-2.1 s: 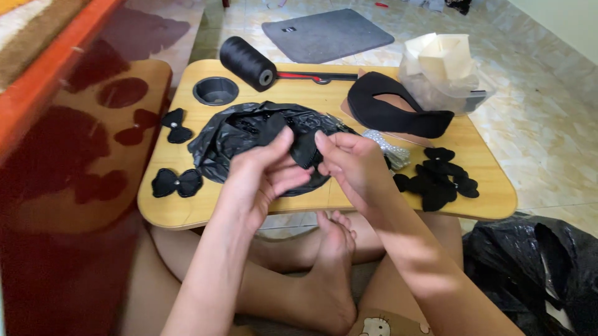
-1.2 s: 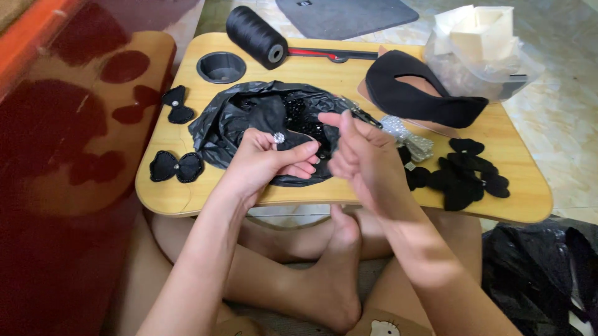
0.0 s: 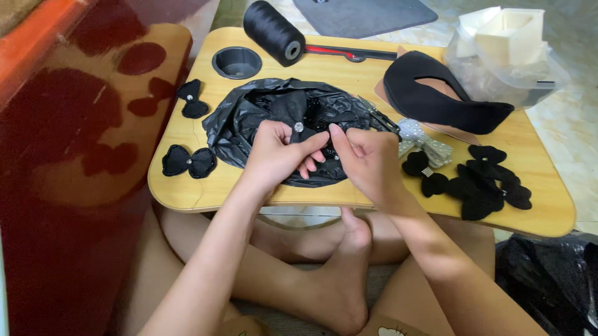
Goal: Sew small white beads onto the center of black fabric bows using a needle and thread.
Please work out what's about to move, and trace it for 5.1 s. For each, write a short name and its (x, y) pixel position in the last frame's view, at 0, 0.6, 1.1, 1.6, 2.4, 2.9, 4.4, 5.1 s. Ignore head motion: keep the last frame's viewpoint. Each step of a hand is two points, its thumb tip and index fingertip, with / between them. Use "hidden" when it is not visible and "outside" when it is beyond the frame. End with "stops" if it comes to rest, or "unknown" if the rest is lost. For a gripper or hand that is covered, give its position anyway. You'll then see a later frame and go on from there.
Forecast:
black fabric bow with rhinestone center: (298, 127) (287, 131) (320, 113) (300, 101) (279, 95) (299, 120) (202, 150) (242, 187)
sewing needle with thread: hidden hidden hidden hidden (377, 129) (348, 152) hidden hidden
left hand: (325, 136)/(317, 154) (314, 139)/(308, 156) (309, 135)/(306, 136) (291, 123)/(289, 129) (267, 112)/(269, 122) (285, 142)/(287, 150) (203, 126)/(206, 139) (262, 167)/(254, 182)
right hand: (331, 128)/(364, 166) (314, 138)/(342, 168) (391, 103)/(390, 147) (357, 113)/(365, 148) (352, 111)/(345, 134) (307, 150)/(318, 173) (432, 130)/(417, 119) (353, 153)/(342, 155)

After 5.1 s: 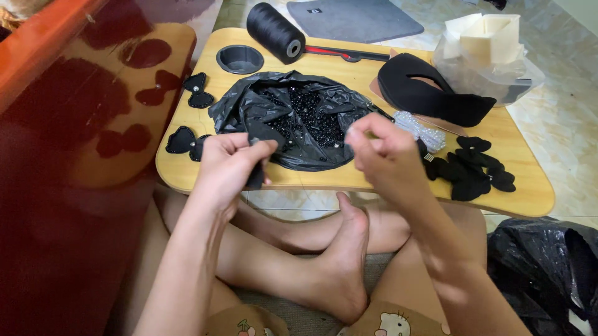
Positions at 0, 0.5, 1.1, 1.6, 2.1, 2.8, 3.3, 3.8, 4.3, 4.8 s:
black fabric bow with rhinestone center: (255, 163) (277, 160) (286, 164) (288, 161) (287, 161) (288, 161) (292, 162) (295, 162) (297, 160) (222, 140)
left hand: (273, 146)/(266, 159) (290, 159)/(286, 169) (295, 169)/(296, 173) (298, 167)/(298, 172) (298, 166)/(298, 172) (295, 169)/(297, 172) (303, 168)/(302, 173) (308, 171)/(307, 176) (297, 170)/(291, 181) (235, 142)/(228, 159)
right hand: (357, 134)/(347, 136) (322, 150)/(316, 155) (327, 152)/(315, 154) (329, 153)/(317, 155) (327, 155)/(315, 158) (326, 155)/(316, 157) (321, 159)/(315, 152) (312, 156)/(308, 150) (333, 121)/(327, 126) (393, 123)/(381, 127)

